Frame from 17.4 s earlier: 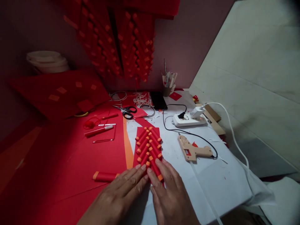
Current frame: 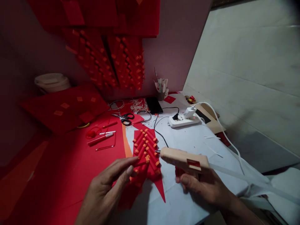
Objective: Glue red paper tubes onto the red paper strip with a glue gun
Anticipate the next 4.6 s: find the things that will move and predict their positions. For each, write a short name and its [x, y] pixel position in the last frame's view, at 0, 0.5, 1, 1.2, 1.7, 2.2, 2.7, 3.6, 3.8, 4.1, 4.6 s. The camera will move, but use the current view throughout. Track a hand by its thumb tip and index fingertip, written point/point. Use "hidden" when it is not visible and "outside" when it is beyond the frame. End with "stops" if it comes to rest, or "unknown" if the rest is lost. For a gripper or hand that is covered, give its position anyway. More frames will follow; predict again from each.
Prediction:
beige hot glue gun: [186, 163] [177, 169] [176, 171] [174, 170] stops
left hand: [134, 168]/[138, 160] [132, 166]/[134, 161] [132, 167]/[135, 163] [133, 167]/[136, 162] [132, 167]/[135, 163] stops
right hand: [179, 175]/[170, 169] [175, 185]/[171, 169] [173, 186]/[169, 169] [171, 185]/[165, 177] [172, 187]/[165, 173] [172, 186]/[168, 171] [171, 187]/[166, 177] [171, 186]/[167, 181] [171, 185]/[164, 174] [170, 185]/[160, 169] [170, 185]/[163, 174]

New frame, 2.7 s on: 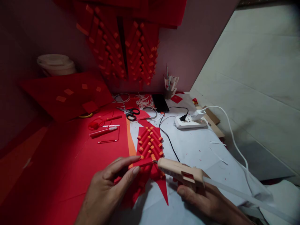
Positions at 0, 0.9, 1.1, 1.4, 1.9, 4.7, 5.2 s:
beige hot glue gun: [182, 173] [183, 173] [184, 173] [184, 172] [183, 172] [193, 148] [193, 148]
red paper tube with orange ends: [142, 162] [141, 162] [141, 162] [141, 163] [141, 162] [159, 179] [162, 181]
right hand: [178, 191]/[171, 178] [178, 189]/[172, 183] [178, 189]/[170, 175] [178, 189]/[167, 170] [178, 189]/[169, 176] [157, 192]/[161, 188] [162, 192]/[166, 191]

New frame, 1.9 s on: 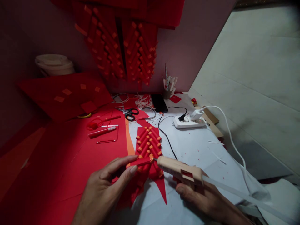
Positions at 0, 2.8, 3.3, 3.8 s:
beige hot glue gun: [181, 171] [191, 147] stops
red paper tube with orange ends: [140, 162] [158, 179] [160, 180] [165, 172]
right hand: [176, 188]/[167, 176] [156, 192]/[159, 188] [160, 192]/[164, 190] [166, 180]/[168, 172]

